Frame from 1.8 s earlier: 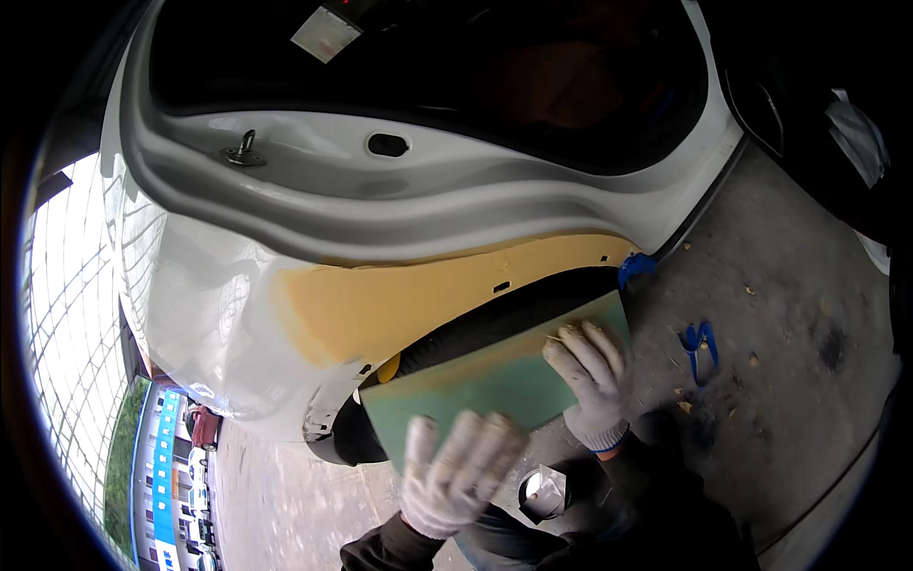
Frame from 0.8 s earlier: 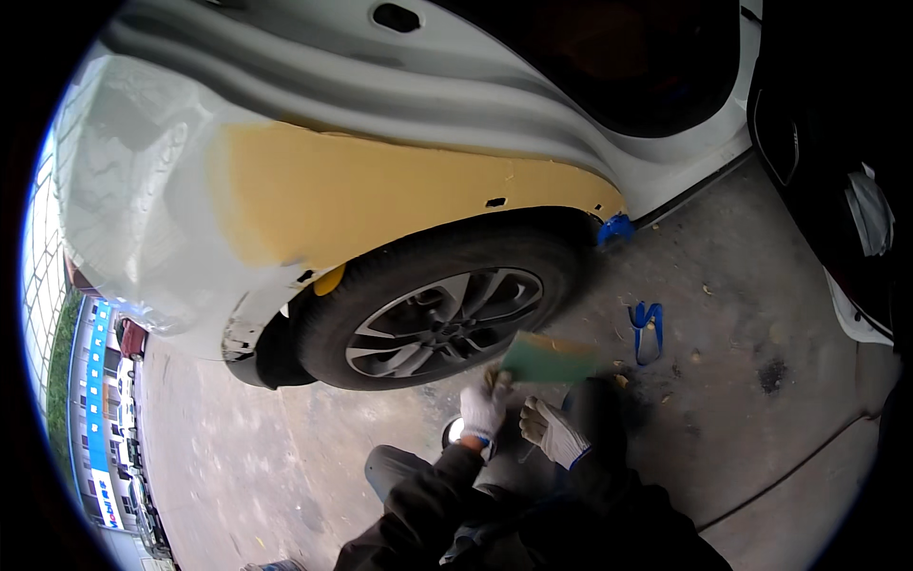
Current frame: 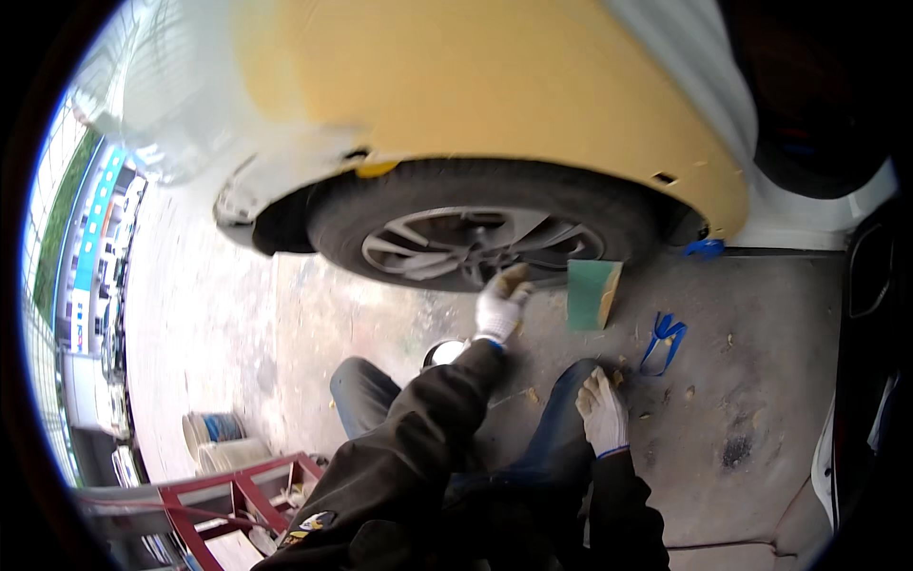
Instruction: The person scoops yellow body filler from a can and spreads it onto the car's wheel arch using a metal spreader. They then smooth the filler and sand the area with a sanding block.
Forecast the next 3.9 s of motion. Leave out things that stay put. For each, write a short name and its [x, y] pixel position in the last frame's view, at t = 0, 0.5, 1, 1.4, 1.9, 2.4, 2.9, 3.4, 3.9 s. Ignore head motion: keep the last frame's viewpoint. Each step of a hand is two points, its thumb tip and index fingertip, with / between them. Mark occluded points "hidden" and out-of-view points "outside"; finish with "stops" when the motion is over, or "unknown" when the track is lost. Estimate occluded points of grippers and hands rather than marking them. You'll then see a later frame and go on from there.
metal putty scraper with filler lumps: hidden [462, 373] [449, 372] [415, 372] [390, 372] [397, 371] [339, 348] [337, 349] [381, 357]
dark metal putty scraper: hidden [475, 361] [531, 375] [642, 238] outside [365, 352] [506, 272] [469, 149] [394, 371]
left hand: [524, 290]/[518, 271] [440, 373]/[439, 372] [415, 384]/[425, 369] [374, 380]/[395, 348] [351, 385]/[366, 353] [344, 372]/[353, 357] [289, 361]/[304, 339] [293, 356]/[302, 335] [328, 352]/[326, 345]
right hand: [604, 376]/[596, 380] [493, 363]/[495, 370] [555, 364]/[545, 360] [654, 315]/[679, 251] [327, 24]/outside [382, 374]/[366, 339] [486, 321]/[477, 294] [411, 227]/[372, 185] [415, 389]/[404, 366]

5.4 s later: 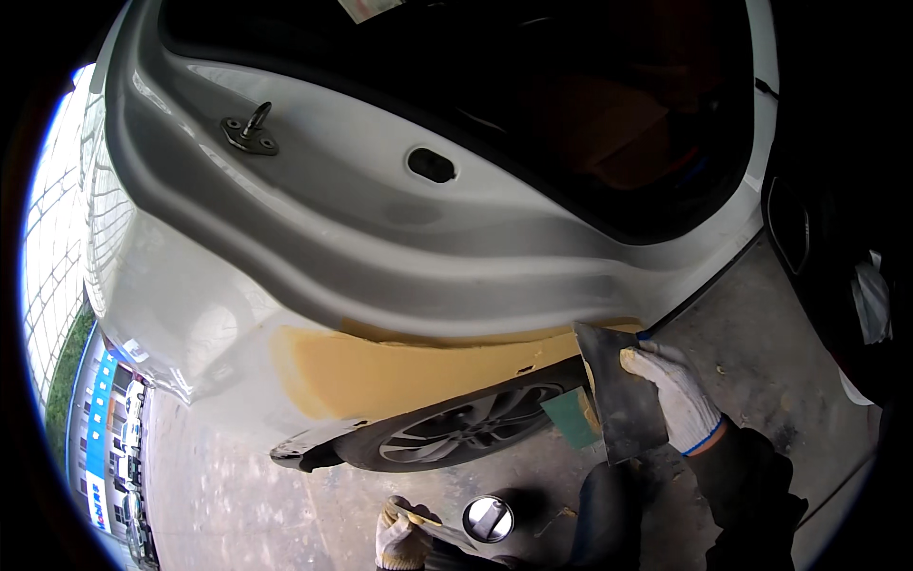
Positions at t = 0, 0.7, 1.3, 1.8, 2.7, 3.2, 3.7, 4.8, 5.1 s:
metal putty scraper with filler lumps: [442, 532] [442, 538] [433, 540] [429, 541] [425, 545] [398, 552] [385, 553] [495, 512] [514, 491]
dark metal putty scraper: [622, 393] [566, 411] [519, 420] [446, 422] [496, 547] [611, 356] [569, 354] [591, 479] [617, 471]
left hand: [402, 521]/[399, 503] [401, 525]/[402, 503] [396, 523]/[399, 507] [391, 525]/[392, 507] [366, 545]/[350, 533] [343, 547]/[338, 530] [344, 549]/[344, 531] [473, 510]/[460, 464] [481, 476]/[484, 461]
right hand: [631, 357]/[613, 363] [582, 373]/[559, 376] [541, 415]/[517, 382] [477, 420]/[453, 379] [526, 544]/[501, 540] [606, 377]/[622, 354] [546, 379]/[554, 358] [607, 467]/[600, 468] [634, 467]/[633, 460]

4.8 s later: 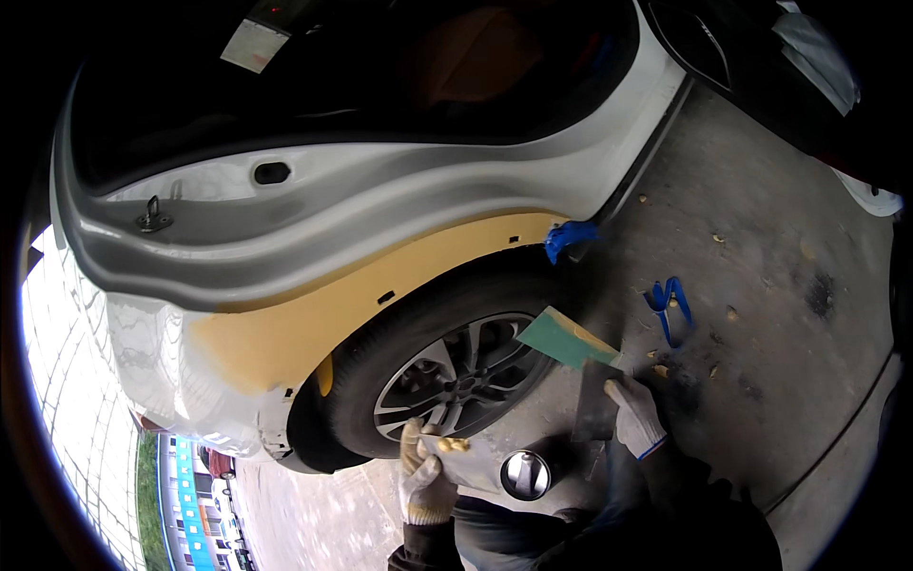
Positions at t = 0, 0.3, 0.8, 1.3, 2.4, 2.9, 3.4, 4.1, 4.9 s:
green flexible spreader sheet: [568, 340] [568, 340] [568, 340] [565, 367] [539, 404] [536, 400] [534, 398] [545, 397] [549, 358]
metal putty scraper with filler lumps: [468, 461] [520, 437] [550, 406] [563, 424] [576, 456] [553, 492] [546, 498] [541, 497] [545, 439]
dark metal putty scraper: [598, 401] [639, 385] [648, 379] [649, 380] [636, 367] [614, 372] [567, 403] [595, 359] [590, 371]
left hand: [437, 462]/[421, 418] [480, 430]/[478, 414] [534, 359]/[541, 362] [555, 373]/[546, 376] [539, 423]/[546, 425] [531, 443]/[541, 453] [537, 444]/[542, 448] [535, 438]/[537, 448] [542, 389]/[547, 388]
right hand: [611, 383]/[605, 386] [655, 374]/[654, 367] [662, 375]/[660, 375] [663, 365]/[673, 389] [630, 364]/[628, 362] [601, 376]/[611, 375] [567, 393]/[567, 395] [592, 349]/[586, 349] [589, 367]/[575, 367]

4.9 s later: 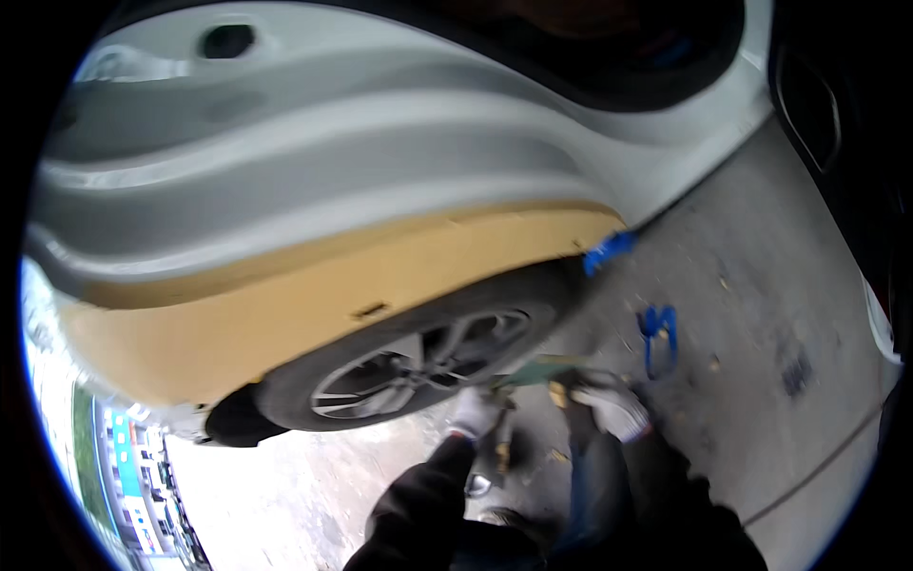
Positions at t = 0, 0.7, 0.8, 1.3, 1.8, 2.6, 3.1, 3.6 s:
green flexible spreader sheet: [535, 371] [540, 349] stops
metal putty scraper with filler lumps: [496, 444] [546, 394] [532, 404] [488, 466] [363, 528] [323, 503] [389, 516] [433, 507]
dark metal putty scraper: [573, 394] [630, 382] [606, 387] [540, 393] [400, 543] [430, 547] [433, 517] [491, 487]
left hand: [506, 389]/[510, 387] [501, 352]/[508, 358] [487, 366]/[501, 373] [437, 459]/[449, 443] [316, 505]/[323, 492] [270, 488]/[287, 477] [381, 530]/[386, 502] [369, 482]/[383, 463]
right hand: [574, 390]/[558, 384] [647, 386]/[639, 375] [627, 390]/[625, 377] [560, 404]/[560, 386] [419, 564]/[419, 547] [436, 555]/[434, 541] [447, 519]/[442, 499] [512, 502]/[499, 485]

